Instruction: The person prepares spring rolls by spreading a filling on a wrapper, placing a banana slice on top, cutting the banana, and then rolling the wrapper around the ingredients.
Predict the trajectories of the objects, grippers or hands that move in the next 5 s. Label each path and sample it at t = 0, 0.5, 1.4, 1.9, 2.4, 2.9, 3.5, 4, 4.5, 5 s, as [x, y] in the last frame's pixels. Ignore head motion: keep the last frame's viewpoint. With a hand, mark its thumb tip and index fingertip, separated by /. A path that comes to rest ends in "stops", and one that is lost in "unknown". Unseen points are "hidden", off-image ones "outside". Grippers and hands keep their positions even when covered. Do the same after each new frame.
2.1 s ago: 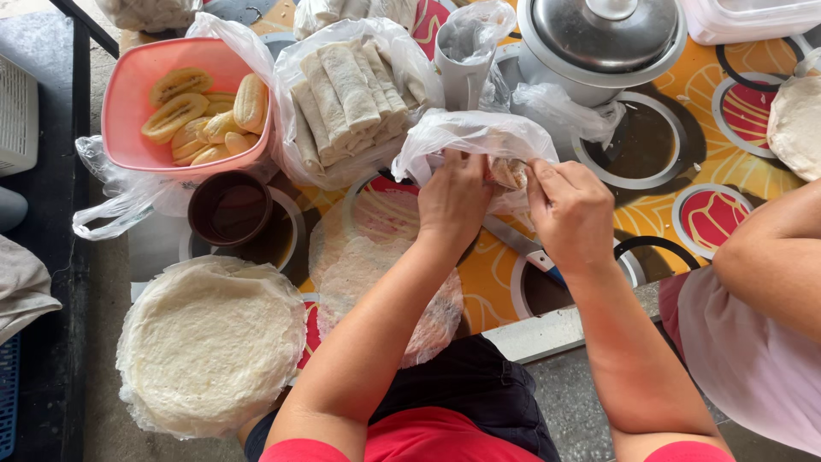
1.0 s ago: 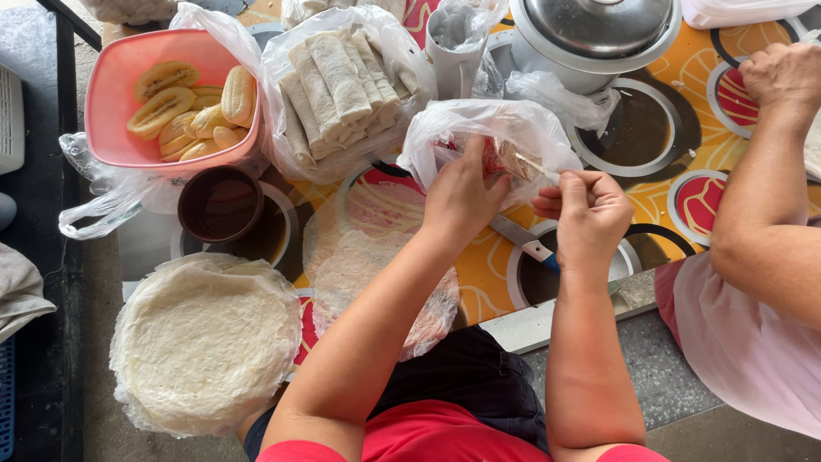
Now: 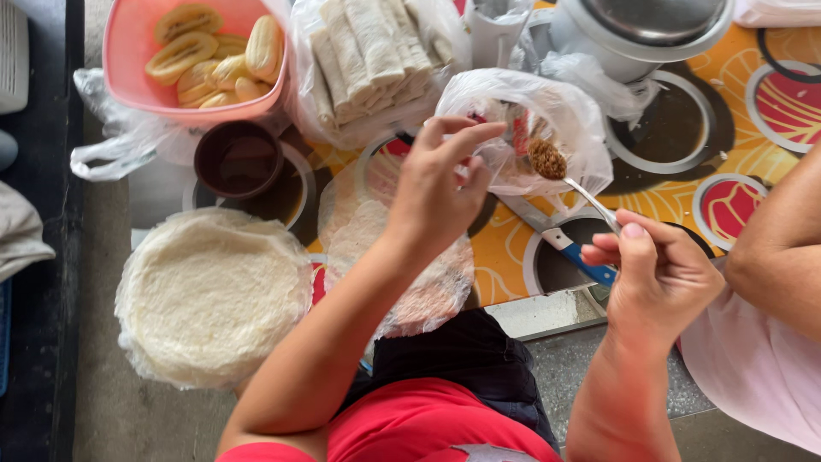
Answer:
metal spoon: [580, 191] [429, 255] [434, 259] [460, 274] [432, 265] [460, 264] [603, 177] [549, 149] stops
long banana slice: hidden hidden hidden hidden hidden hidden hidden hidden [251, 34] [232, 11]
spoonful of brown sugar: [546, 159] [396, 246] [405, 272] [411, 268] [413, 268] [413, 266] [410, 258] stops
left hand: [483, 159]/[503, 124] [370, 358]/[383, 326] [369, 345]/[375, 330] [370, 346]/[371, 334] [363, 347]/[366, 336] [364, 346]/[364, 336] [367, 356]/[363, 342] [284, 281]/[272, 255] [260, 32]/[234, 30] [245, 24]/[227, 11]
right hand: [636, 224]/[625, 216] [470, 269]/[463, 253] [489, 271]/[477, 259] [509, 284]/[504, 273] [484, 274]/[474, 263] [515, 275]/[506, 267] [656, 212]/[648, 201] [568, 171]/[578, 171] [472, 231]/[477, 228] [475, 236]/[480, 233]

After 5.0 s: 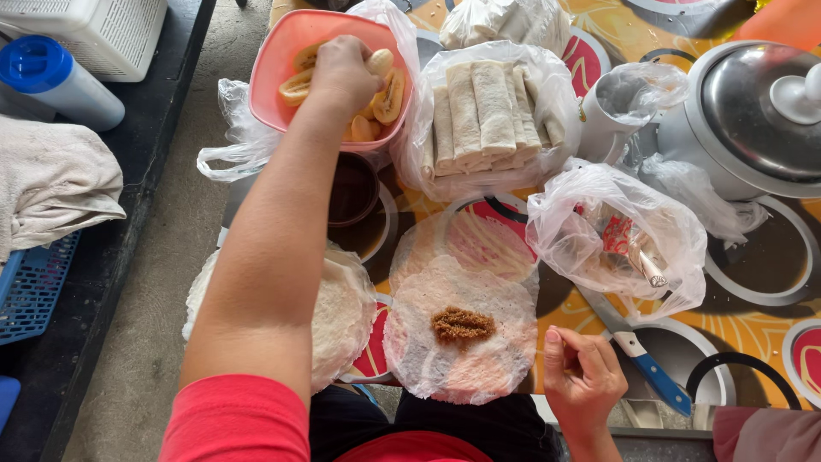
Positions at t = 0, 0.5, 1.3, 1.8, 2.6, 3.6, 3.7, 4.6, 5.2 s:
blue-handled knife: [625, 339] [625, 339] [625, 339] [627, 345] [551, 300] [526, 238] [486, 223] [436, 209] [498, 270]
long banana slice: [376, 63] [439, 280] [456, 315] [460, 320] [445, 308] stops
small banana piece: hidden hidden hidden hidden hidden [367, 84] [368, 87] [338, 108] [367, 172]
left hand: [385, 76]/[371, 62] [432, 303]/[447, 273] [458, 332]/[453, 299] [447, 341]/[473, 334] [358, 123]/[336, 86] [347, 73]/[355, 71] [349, 80]/[355, 78] [345, 106]/[341, 87] [368, 174]/[369, 147]
right hand: [551, 331]/[557, 330] [553, 333]/[558, 335] [647, 373]/[651, 375] [637, 374]/[649, 356] [568, 325]/[564, 304] [537, 286]/[540, 251] [505, 270]/[503, 233] [455, 240]/[441, 206] [530, 295]/[512, 268]

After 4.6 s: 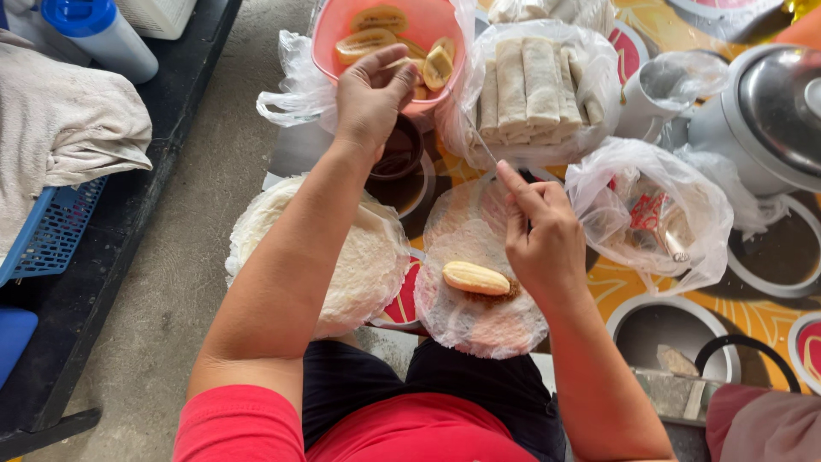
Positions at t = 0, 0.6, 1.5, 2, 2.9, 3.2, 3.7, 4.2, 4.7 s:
blue-handled knife: [498, 167] [542, 237] [641, 318] [652, 317] [637, 317] [590, 354] [554, 375] [542, 363] [524, 364]
long banana slice: [476, 278] [476, 278] [476, 278] [476, 278] [476, 278] [494, 281] [490, 278] [490, 280] [499, 283]
small banana piece: [403, 68] [432, 128] [537, 286] stops
left hand: [411, 66]/[408, 48] [435, 129]/[436, 104] [543, 296]/[530, 290] [496, 352]/[510, 296] [522, 345]/[516, 276] [501, 310]/[517, 272] [477, 292]/[501, 271] [472, 292]/[498, 269] [466, 286]/[499, 254]
right hand: [513, 199]/[504, 164] [571, 262]/[554, 237] [650, 353]/[655, 329] [558, 361]/[560, 337] [651, 356]/[658, 328] [598, 407]/[599, 367] [561, 426]/[560, 385] [543, 412]/[546, 371] [527, 408]/[525, 368]

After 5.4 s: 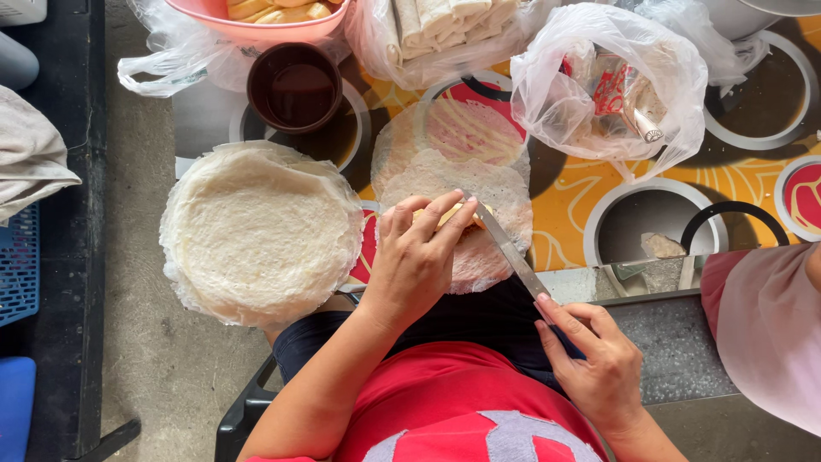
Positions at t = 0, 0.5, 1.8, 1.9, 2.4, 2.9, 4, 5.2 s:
blue-handled knife: [527, 277] [525, 274] [625, 200] stops
thin spring roll wrapper: [453, 195] [453, 195] [453, 195] [453, 195] [450, 189] [451, 196] [454, 205] [436, 184]
left hand: [451, 237]/[472, 202] [456, 234]/[468, 202] [409, 292]/[421, 271] [410, 290]/[419, 273] [414, 203]/[414, 182] [432, 242]/[446, 207] [432, 238]/[444, 204] [407, 201]/[394, 161]
right hand: [541, 326]/[544, 295] [532, 324]/[533, 298] [640, 239]/[631, 219] [595, 245]/[594, 222] [494, 205]/[498, 192] [468, 231]/[461, 208] [462, 236]/[468, 212] [445, 187]/[424, 174]

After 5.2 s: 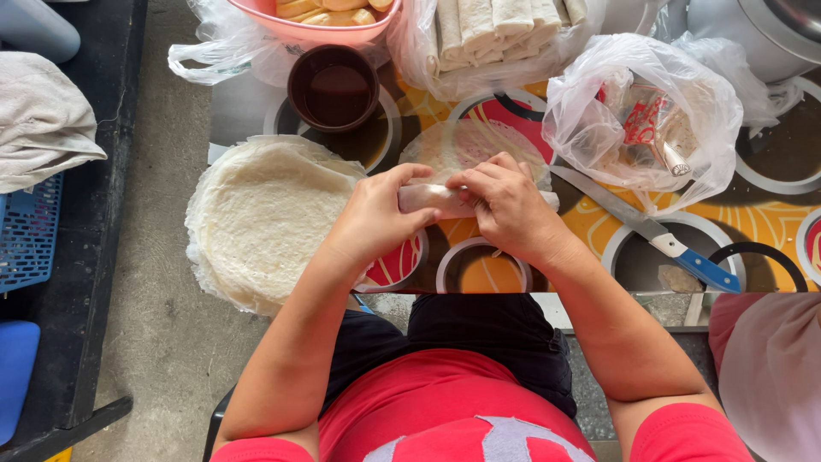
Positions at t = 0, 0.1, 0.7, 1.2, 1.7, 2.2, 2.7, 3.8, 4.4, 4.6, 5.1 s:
thin spring roll wrapper: [464, 196] [464, 197] [472, 196] [479, 196] [486, 191] [478, 186] [471, 188] [476, 197] [480, 224] [477, 225] [458, 225]
left hand: [436, 209]/[426, 170] [422, 220]/[416, 174] [395, 215]/[395, 204] [421, 210]/[411, 175] [453, 228]/[469, 191] [506, 239]/[508, 192] [448, 222]/[458, 178] [422, 207]/[459, 178] [450, 242]/[468, 204] [479, 263]/[479, 214] [479, 263]/[475, 218]
right hand: [473, 199]/[454, 185] [471, 198]/[451, 185] [420, 222]/[409, 201] [456, 224]/[454, 184] [529, 219]/[528, 204] [518, 206]/[530, 198] [517, 217]/[515, 207] [517, 195]/[499, 184] [499, 244]/[501, 213] [504, 230]/[500, 209] [363, 140]/[323, 103]

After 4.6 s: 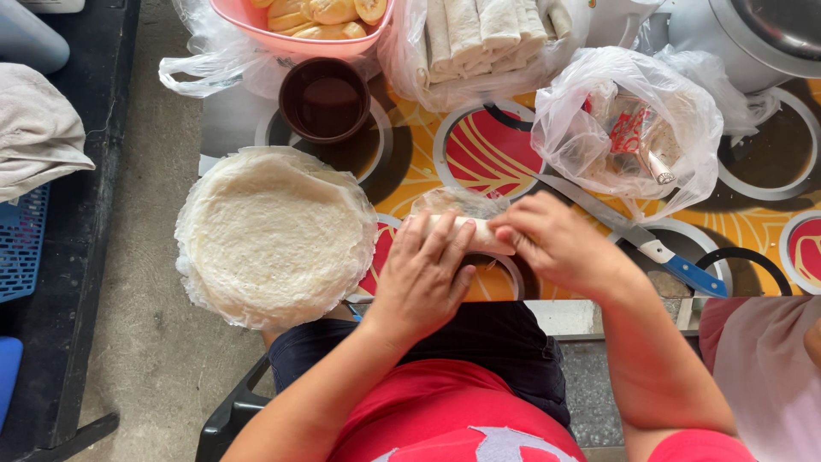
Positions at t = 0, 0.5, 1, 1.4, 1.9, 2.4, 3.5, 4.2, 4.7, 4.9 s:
thin spring roll wrapper: [470, 234] [451, 233] [460, 234] [446, 231] [465, 235] [474, 208] [458, 173] outside outside outside
left hand: [472, 270]/[472, 223] [472, 270]/[468, 226] [469, 271]/[467, 227] [470, 267]/[468, 232] [438, 264]/[453, 225] [421, 213]/[443, 188] [447, 173]/[451, 158] [336, 233]/[321, 200] [350, 240]/[320, 207] [350, 238]/[320, 208]
right hand: [496, 238]/[493, 217] [357, 150]/[318, 114] [519, 248]/[490, 198] [467, 264]/[448, 190] [482, 253]/[469, 171] [516, 209]/[517, 199] [493, 188]/[471, 161] outside outside outside

